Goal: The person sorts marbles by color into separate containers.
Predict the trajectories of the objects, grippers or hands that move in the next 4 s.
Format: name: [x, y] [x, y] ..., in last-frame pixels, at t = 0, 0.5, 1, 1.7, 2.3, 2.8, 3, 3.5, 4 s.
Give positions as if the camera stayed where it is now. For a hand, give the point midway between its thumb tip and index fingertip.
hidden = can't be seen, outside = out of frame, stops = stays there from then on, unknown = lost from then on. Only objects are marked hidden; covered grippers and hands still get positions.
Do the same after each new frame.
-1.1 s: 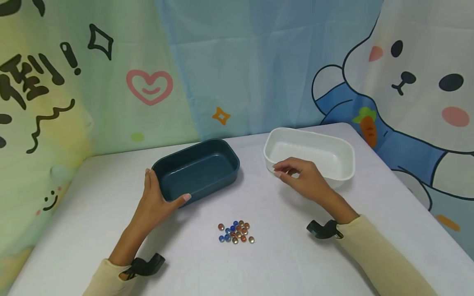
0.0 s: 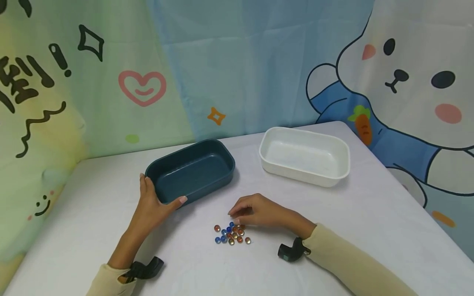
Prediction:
dark teal tray: [190, 172] [194, 173] [198, 175] [202, 176] stops
light blue marble: [232, 224] [232, 224] [231, 224] [231, 224] [231, 224] [230, 224] [230, 223] [232, 216] [234, 207]
right hand: [238, 217] [236, 219] [236, 221] [236, 221] [236, 221] [235, 222] [235, 222] [238, 215] [240, 206]

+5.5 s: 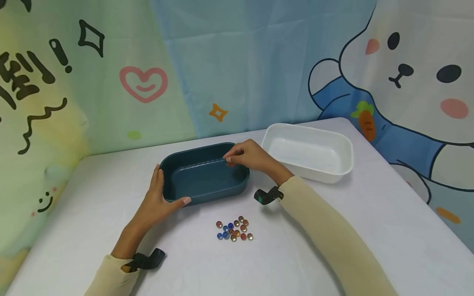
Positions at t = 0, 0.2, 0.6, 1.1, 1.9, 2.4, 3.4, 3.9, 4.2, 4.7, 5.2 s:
light blue marble: [226, 159] [225, 155] [223, 146] hidden hidden hidden hidden [239, 169] stops
right hand: [232, 158] [231, 154] [229, 147] [227, 143] [226, 149] [229, 152] [233, 186] [236, 211] [234, 219] [234, 222] [233, 224]

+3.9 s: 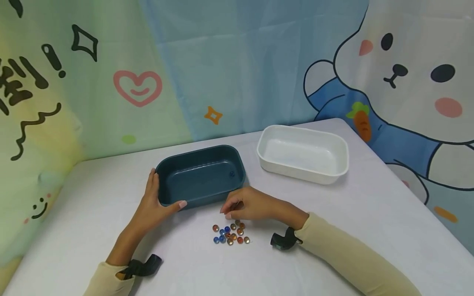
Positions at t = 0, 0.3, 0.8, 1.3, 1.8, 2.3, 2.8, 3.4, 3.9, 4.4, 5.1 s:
dark blue marble: [227, 229] [227, 229] [226, 230] [223, 228] [222, 228] [222, 224] [221, 220] [217, 202] [216, 184] [216, 171] [214, 160]
right hand: [231, 214] [229, 222] [230, 225] [228, 227] [228, 228] [230, 223] [228, 218] [225, 200] [225, 182] [225, 170] [223, 158]

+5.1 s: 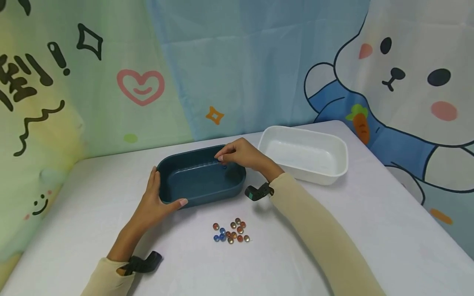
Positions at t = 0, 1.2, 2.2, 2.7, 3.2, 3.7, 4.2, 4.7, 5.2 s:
dark blue marble: [218, 157] [218, 147] [186, 179] stops
right hand: [225, 158] [221, 148] [221, 150] [222, 151] [222, 151] [225, 153] [225, 158] [225, 168] [224, 184]

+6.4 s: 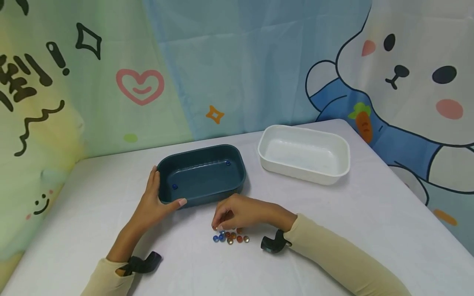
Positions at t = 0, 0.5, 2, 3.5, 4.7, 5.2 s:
light blue marble: [221, 232] [217, 231] [217, 231] [215, 200] [214, 166] [217, 159]
reddish amber marble: [214, 227] [200, 227] stops
right hand: [223, 226] [224, 229] [225, 229] [222, 198] [221, 166] [225, 158]

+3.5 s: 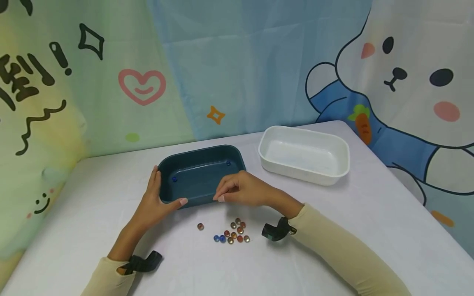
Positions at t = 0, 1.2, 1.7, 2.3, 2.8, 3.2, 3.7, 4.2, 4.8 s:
light blue marble: [217, 199] [216, 166] [219, 158] [219, 151] [218, 148] [205, 161] [185, 181] stops
right hand: [223, 198] [222, 166] [226, 158] [225, 150] [224, 148] [224, 149] [226, 148] [225, 150] [226, 161]

